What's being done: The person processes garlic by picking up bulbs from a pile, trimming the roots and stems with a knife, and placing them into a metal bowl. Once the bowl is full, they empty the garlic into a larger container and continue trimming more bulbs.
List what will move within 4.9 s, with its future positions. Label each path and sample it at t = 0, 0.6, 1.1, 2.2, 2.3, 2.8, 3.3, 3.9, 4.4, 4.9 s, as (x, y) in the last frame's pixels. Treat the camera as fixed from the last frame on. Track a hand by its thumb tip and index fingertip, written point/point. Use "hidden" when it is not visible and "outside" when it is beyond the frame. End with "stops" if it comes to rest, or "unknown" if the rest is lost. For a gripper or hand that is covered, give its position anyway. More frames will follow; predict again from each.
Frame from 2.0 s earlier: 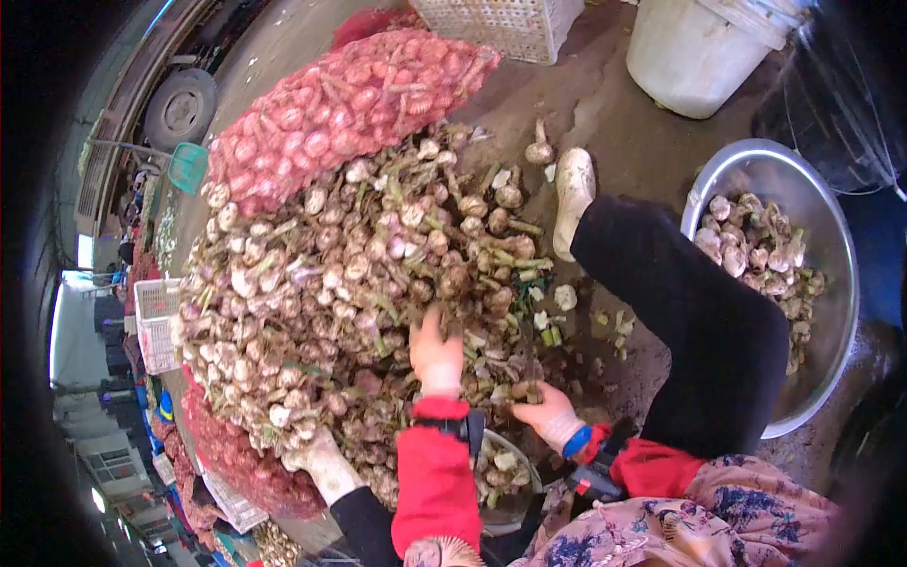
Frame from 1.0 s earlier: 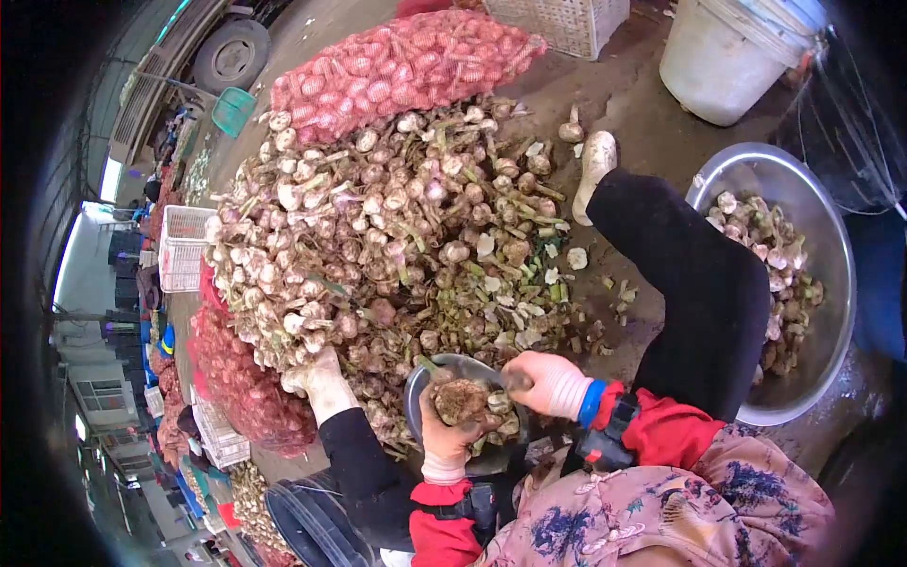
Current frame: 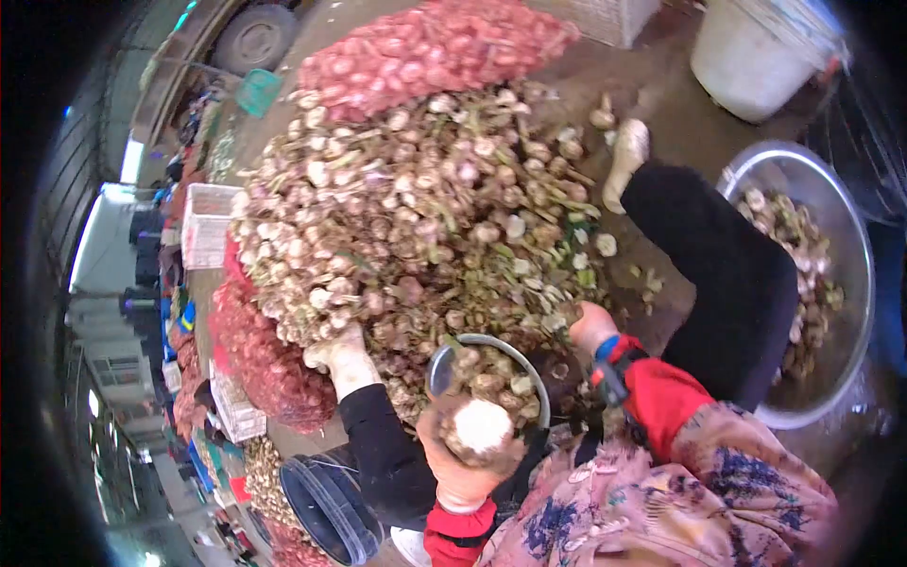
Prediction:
knife: (561, 318) (500, 362) (547, 293) (495, 400) (492, 409) (557, 321) (503, 371) (541, 318) (573, 276) (575, 259)
garlic bulb: (479, 428) (452, 372) hidden hidden hidden hidden hidden hidden hidden hidden
garlic bulb: hidden hidden hidden (475, 376) (480, 377) (476, 409) (456, 380) (462, 357) hidden hidden
garlic bulb: hidden hidden hidden hidden hidden hidden hidden hidden (485, 237) (508, 288)
left hand: (513, 436)/(441, 395) (442, 386)/(450, 359) (471, 326)/(458, 314) (483, 384)/(466, 357) (496, 391)/(470, 365) (513, 417)/(464, 389) (496, 386)/(489, 364) (477, 363)/(449, 349) (503, 241)/(483, 245) (521, 349)/(499, 304)
right hand: (570, 335)/(571, 329) (525, 367)/(517, 351) (539, 339)/(541, 327) (534, 390)/(523, 381) (538, 395)/(524, 387) (563, 333)/(561, 326) (525, 383)/(516, 360) (552, 322)/(555, 306) (540, 317)/(544, 309) (534, 295)/(531, 280)

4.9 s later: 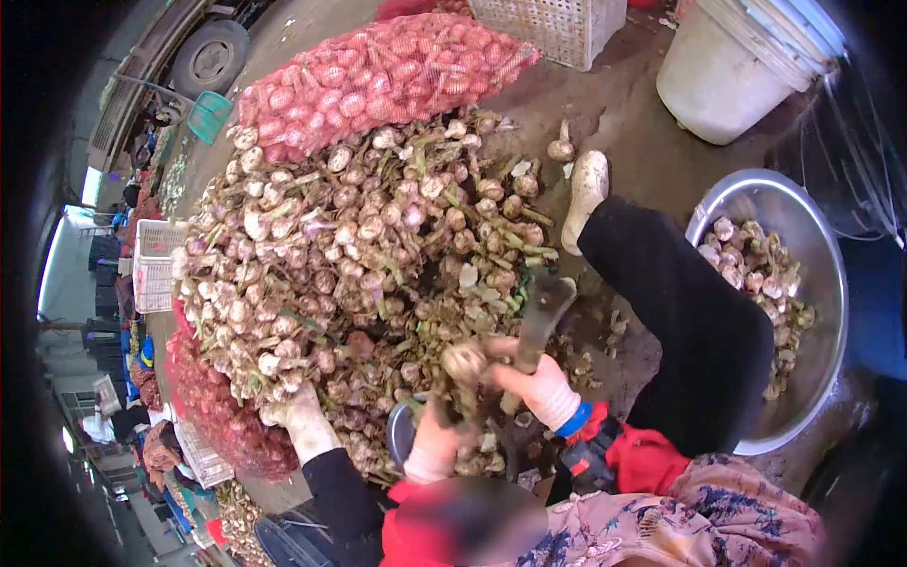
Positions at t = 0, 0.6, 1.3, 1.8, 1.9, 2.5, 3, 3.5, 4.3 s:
knife: (536, 329) (472, 487) (476, 439) (481, 437) (481, 445) (509, 349) (512, 346) (526, 329) (544, 363)
garlic bulb: (463, 361) (462, 472) (392, 472) (426, 465) (433, 477) hidden hidden hidden hidden
garlic bulb: hidden hidden hidden hidden hidden hidden hidden (468, 359) (515, 456)
left hand: (482, 421)/(455, 374) (481, 488)/(452, 456) (423, 463)/(426, 449) (454, 446)/(446, 428) (443, 462)/(443, 451) (419, 407)/(420, 400) (430, 326)/(426, 313) (474, 367)/(460, 350) (537, 456)/(491, 419)
right hand: (493, 373)/(488, 353) (513, 471)/(503, 462) (505, 444)/(494, 435) (508, 440)/(500, 432) (518, 439)/(509, 429) (495, 388)/(501, 374) (493, 387)/(495, 376) (497, 379)/(500, 369) (509, 426)/(504, 416)

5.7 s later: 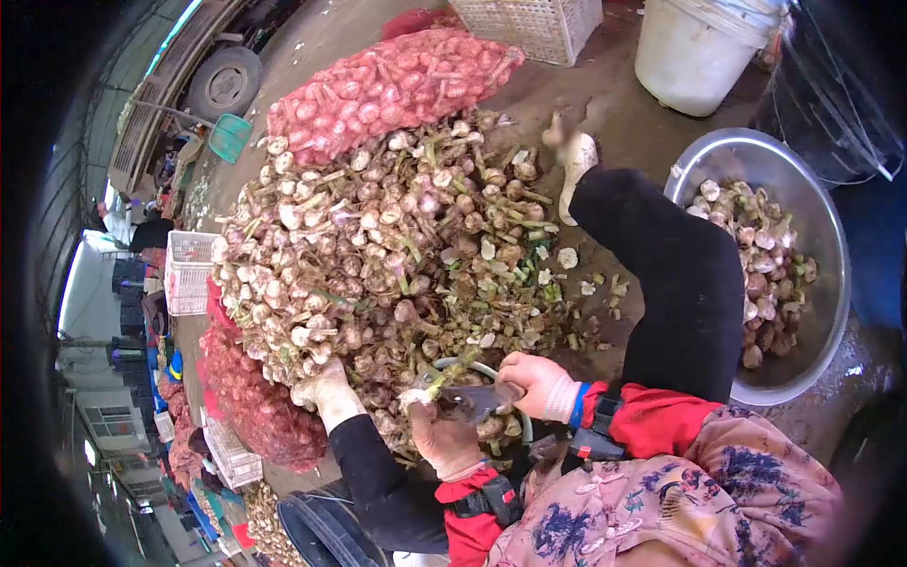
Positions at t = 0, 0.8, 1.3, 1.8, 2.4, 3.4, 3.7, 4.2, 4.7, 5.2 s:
knife: (479, 397) (514, 313) (506, 306) (472, 405) (487, 422) (477, 365) (488, 373) (492, 355) (507, 314) (512, 305)
garlic bulb: (405, 310) (405, 310) (410, 299) (464, 387) (483, 397) (440, 419) (447, 408) (436, 400) hidden hidden
left hand: (417, 407)/(429, 390) (416, 342)/(400, 342) (425, 321)/(404, 307) (486, 424)/(473, 391) (503, 421)/(458, 380) (471, 409)/(460, 397) (479, 423)/(440, 393) (446, 411)/(450, 392) (417, 326)/(413, 325) (457, 307)/(435, 304)
right hand: (510, 398)/(503, 386) (504, 356)/(506, 348) (492, 351)/(495, 346) (514, 390)/(504, 384) (526, 402)/(517, 394) (494, 421)/(476, 404) (498, 398)/(483, 379) (527, 372)/(514, 362) (504, 358)/(504, 347) (496, 343)/(499, 333)

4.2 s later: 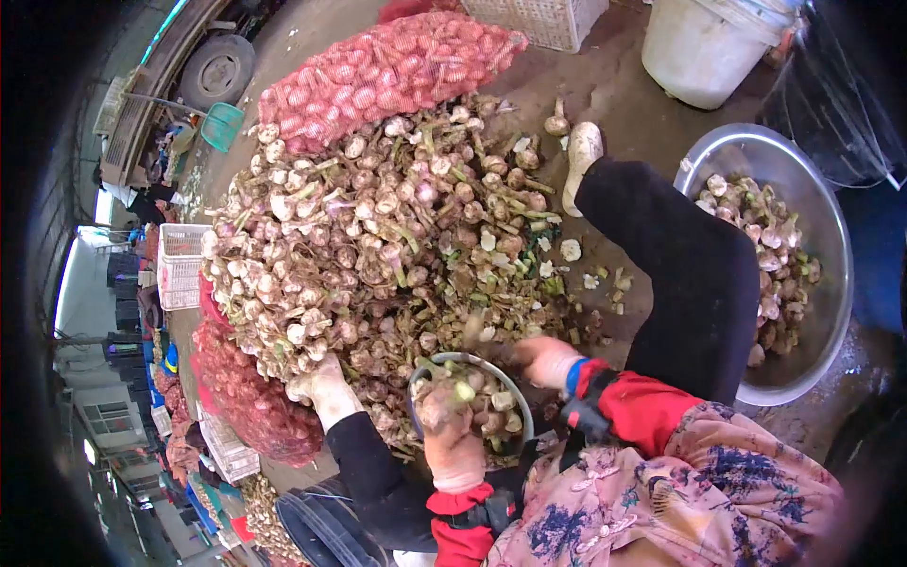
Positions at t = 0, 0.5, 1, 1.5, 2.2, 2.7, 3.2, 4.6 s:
knife: (493, 352) (509, 309) (515, 300) (518, 323) (483, 424) (526, 306) (520, 376) (462, 423)
garlic bulb: hidden hidden (446, 297) (492, 364) (469, 400) (463, 427) (425, 412) hidden
garlic bulb: hidden hidden (443, 280) (443, 280) (443, 280) (443, 280) (443, 280) (454, 400)
left hand: (449, 415)/(452, 394) (415, 321)/(411, 319) (456, 299)/(432, 296) (502, 389)/(470, 346) (485, 411)/(465, 380) (486, 426)/(443, 404) (426, 431)/(433, 396) (459, 403)/(457, 380)
right hand: (529, 370)/(517, 359) (506, 355)/(506, 344) (498, 340)/(501, 329) (502, 338)/(487, 351) (525, 407)/(515, 398) (550, 344)/(549, 337) (520, 387)/(515, 375) (509, 402)/(499, 395)

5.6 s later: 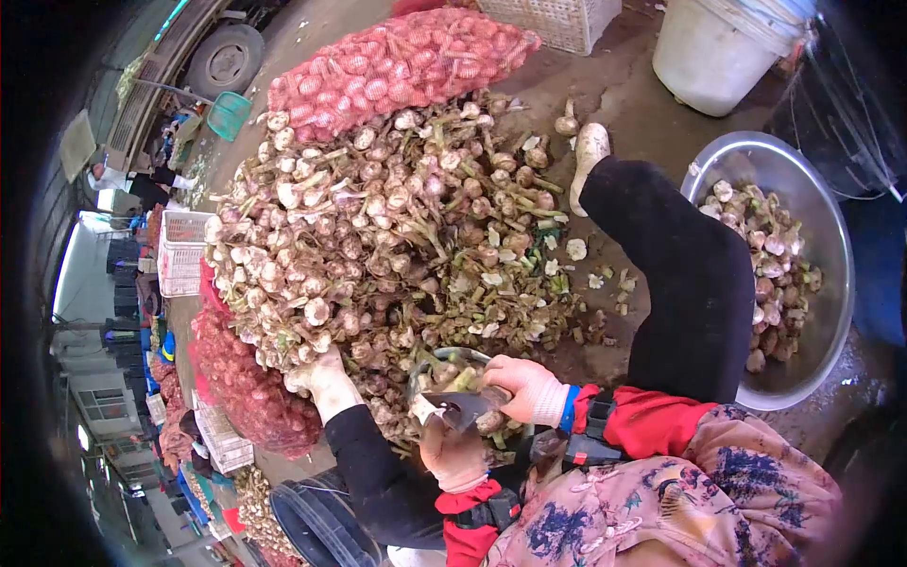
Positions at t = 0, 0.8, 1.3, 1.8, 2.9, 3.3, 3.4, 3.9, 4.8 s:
knife: (468, 404) (509, 310) (511, 295) (481, 372) (485, 385) (509, 347) (507, 351) (511, 299) (488, 436)
garlic bulb: hidden hidden (483, 334) (456, 406) (429, 415) hidden hidden hidden hidden
garlic bulb: hidden hidden hidden hidden hidden hidden hidden (428, 290) (474, 420)
left hand: (434, 419)/(432, 393) (411, 323)/(399, 328) (469, 380)/(470, 359) (484, 411)/(447, 379) (437, 413)/(439, 398) (416, 388)/(407, 375) (406, 335)/(399, 332) (422, 322)/(420, 317) (478, 418)/(468, 394)
right hand: (497, 404)/(487, 391) (501, 352)/(503, 344) (488, 332)/(476, 326) (515, 388)/(502, 373) (513, 393)/(507, 383) (505, 369)/(504, 359) (501, 368)/(500, 359) (492, 335)/(492, 321) (523, 407)/(514, 400)

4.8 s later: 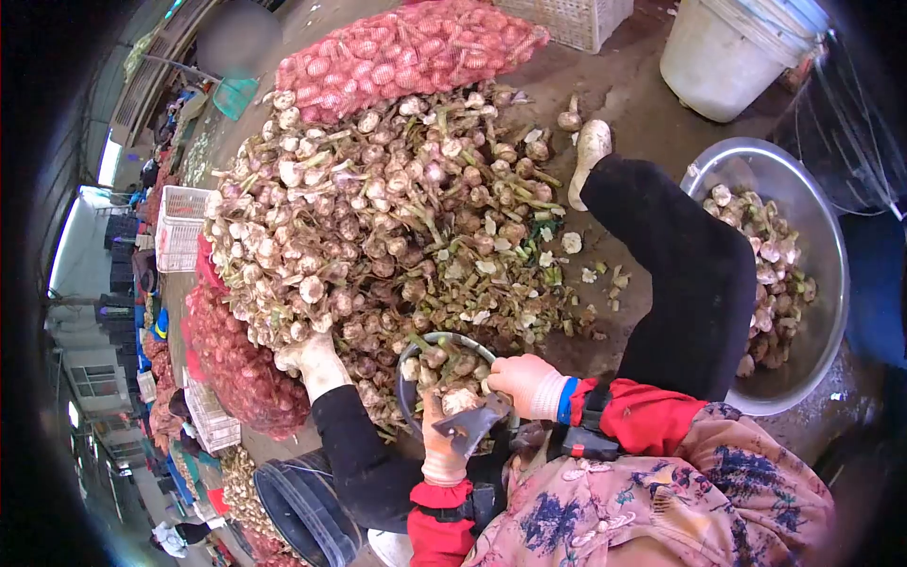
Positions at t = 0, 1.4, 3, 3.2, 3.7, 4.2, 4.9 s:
knife: (473, 421) (502, 337) (453, 373) (455, 404) (487, 330) (513, 355) (528, 292)
garlic bulb: hidden hidden (441, 349) (445, 378) (424, 404) (428, 403) hidden
left hand: (464, 401)/(455, 377) (389, 373)/(391, 373) (428, 344)/(441, 332) (433, 365)/(449, 346) (450, 408)/(411, 383) (428, 416)/(417, 377) (483, 252)/(478, 240)
right hand: (510, 394)/(500, 386) (495, 354)/(494, 346) (488, 367)/(482, 355) (499, 387)/(490, 378) (513, 346)/(507, 336) (513, 371)/(507, 359) (505, 324)/(507, 314)

